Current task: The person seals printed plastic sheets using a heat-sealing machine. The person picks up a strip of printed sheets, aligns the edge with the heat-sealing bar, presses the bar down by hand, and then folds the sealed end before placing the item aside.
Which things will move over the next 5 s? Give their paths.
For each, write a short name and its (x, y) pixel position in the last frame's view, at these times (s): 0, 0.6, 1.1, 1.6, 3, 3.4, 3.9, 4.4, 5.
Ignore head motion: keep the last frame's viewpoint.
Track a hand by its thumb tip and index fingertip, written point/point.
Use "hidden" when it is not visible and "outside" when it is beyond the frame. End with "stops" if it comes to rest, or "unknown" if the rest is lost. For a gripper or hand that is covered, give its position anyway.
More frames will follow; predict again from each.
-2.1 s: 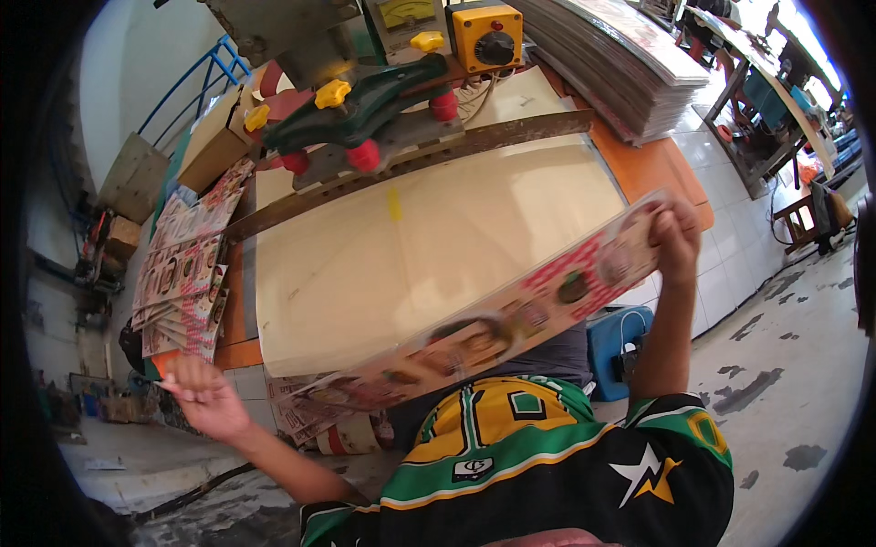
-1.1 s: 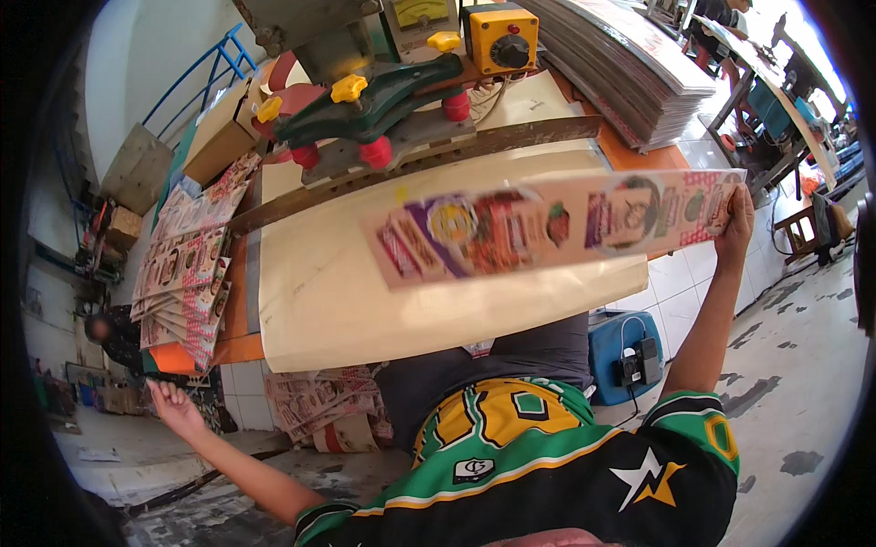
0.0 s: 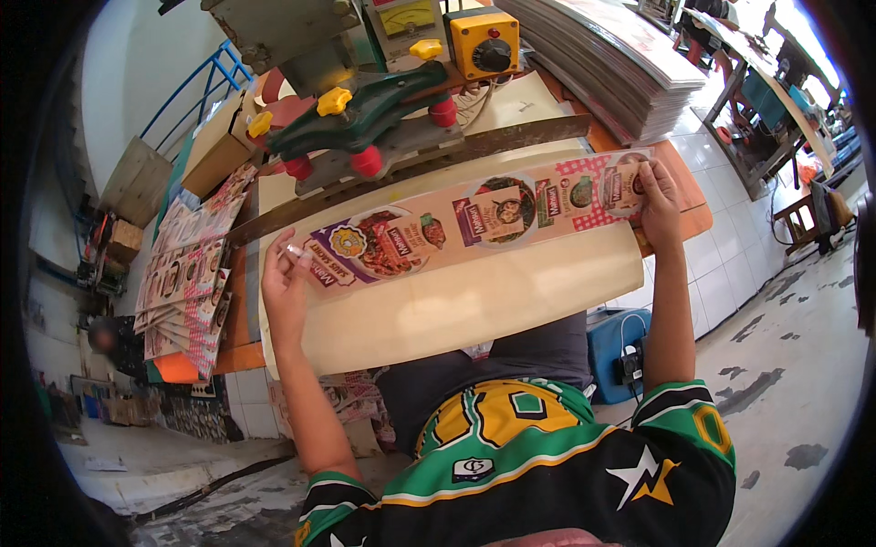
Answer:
long pink printed plastic strip: (465, 223) (465, 242) (462, 240) (453, 247) (455, 246) (449, 246) (448, 246) (454, 251) (424, 274)
left hand: (307, 253)/(294, 232) (288, 280)/(286, 281) (268, 273)/(276, 266) (254, 289)/(264, 278) (209, 395)/(214, 382) (306, 412)/(311, 406) (362, 399)/(351, 391) (349, 384)/(347, 377) (398, 401)/(394, 403)
right hand: (646, 167)/(633, 166) (638, 170)/(625, 173) (639, 171)/(625, 173) (632, 179)/(619, 173) (636, 180)/(621, 175) (630, 178)/(614, 171) (628, 181)/(613, 177) (621, 184)/(604, 179) (639, 214)/(609, 191)

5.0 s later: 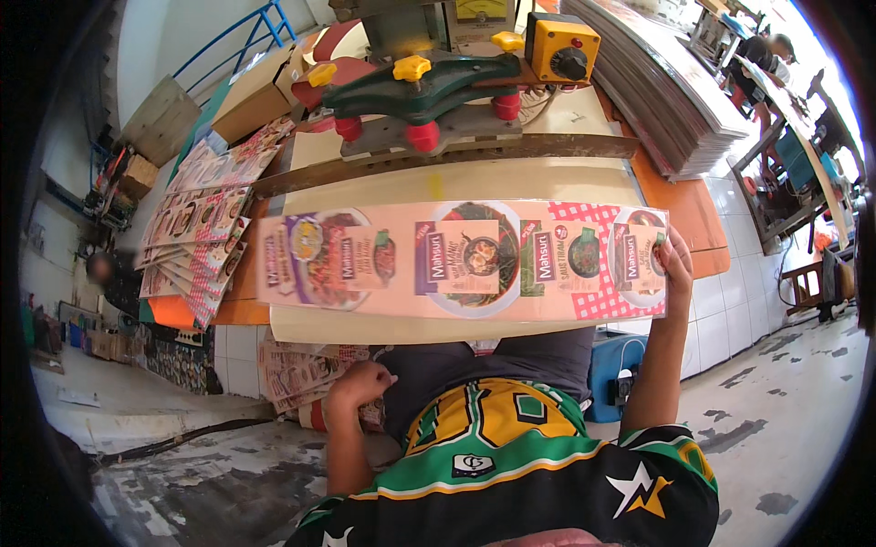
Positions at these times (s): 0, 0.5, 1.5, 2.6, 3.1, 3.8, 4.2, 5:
long pink printed plastic strip: (452, 260) (321, 318) (211, 196) (210, 182) (215, 174) (214, 167) (207, 178) (214, 166)
left hand: (394, 382)/(388, 383) (369, 399)/(353, 332) (178, 221)/(178, 239) (234, 214)/(230, 196) (229, 207)/(229, 191) (232, 191)/(230, 174) (195, 199)/(186, 184) (327, 277)/(321, 256)
right hand: (669, 243)/(643, 215) (529, 313)/(512, 277) (562, 269)/(558, 269) (567, 267)/(560, 268) (566, 268)/(559, 268) (567, 267)/(559, 269) (572, 264)/(563, 264) (748, 125)/(746, 130)

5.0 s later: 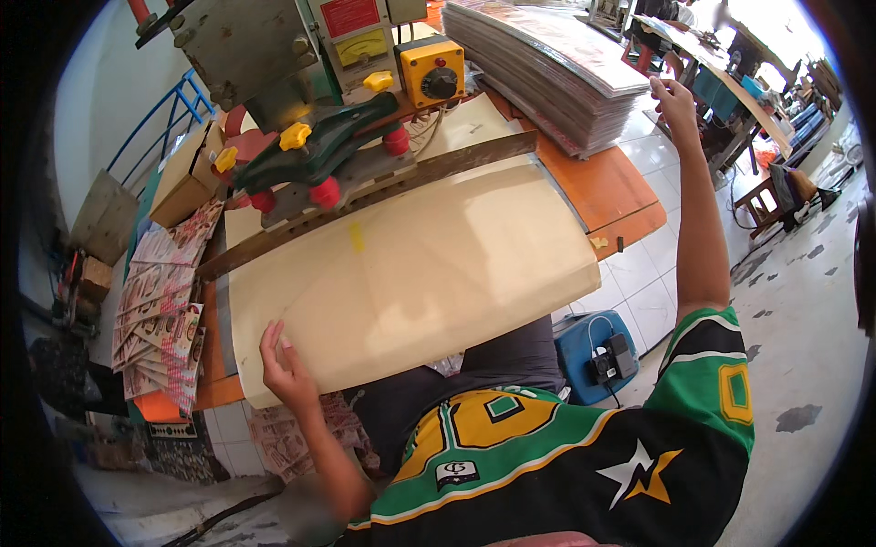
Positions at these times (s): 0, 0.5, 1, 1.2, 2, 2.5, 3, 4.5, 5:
long pink printed plastic strip: (564, 38) (564, 38) (553, 31) (551, 34) (558, 29) (542, 13) (620, 33) (417, 340) (435, 347)
left hand: (283, 342)/(274, 324) (290, 340)/(282, 325) (289, 341)/(282, 326) (290, 342)/(283, 326) (289, 340)/(283, 327) (289, 339)/(286, 326) (288, 340)/(288, 330) (211, 379)/(218, 374) (230, 374)/(246, 380)
right hand: (651, 78)/(651, 83) (650, 76)/(654, 82) (655, 57)/(649, 63) (655, 63)/(650, 66) (648, 51)/(645, 55) (654, 35)/(651, 26) (732, 150)/(751, 136) (586, 200)/(567, 206) (587, 219)/(574, 227)

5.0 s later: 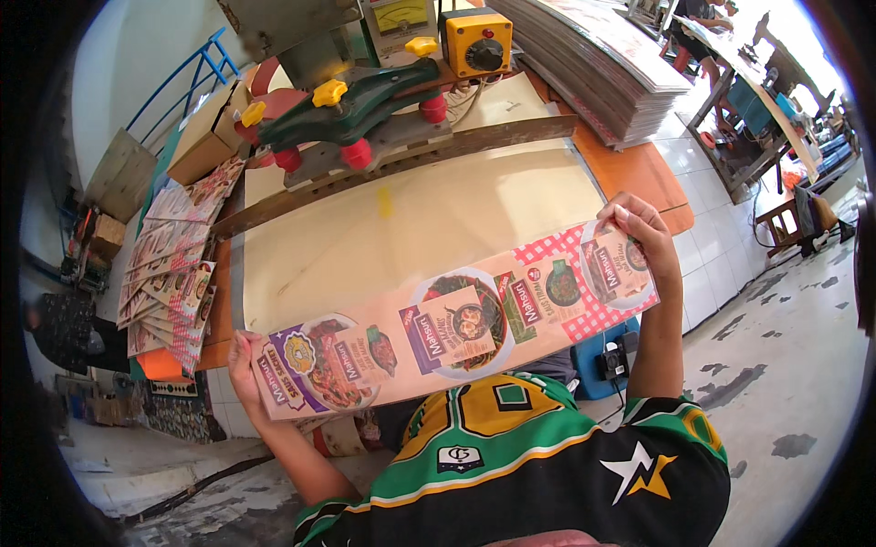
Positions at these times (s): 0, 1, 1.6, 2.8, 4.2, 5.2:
long pink printed plastic strip: (452, 323) (429, 243) (413, 206) stops
left hand: (238, 335)/(253, 341) (269, 307)/(269, 301) (263, 256)/(265, 242) stops
right hand: (621, 210)/(607, 217) (593, 209)/(588, 208) (551, 170)/(548, 162) stops

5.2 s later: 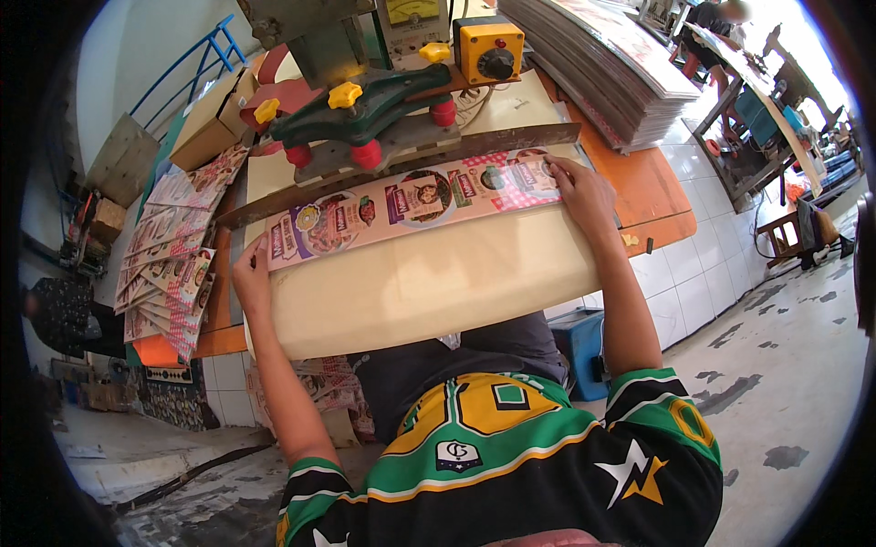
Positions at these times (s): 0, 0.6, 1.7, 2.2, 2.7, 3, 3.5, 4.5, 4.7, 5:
left hand: (261, 241)/(262, 234) (278, 270)/(275, 256) stops

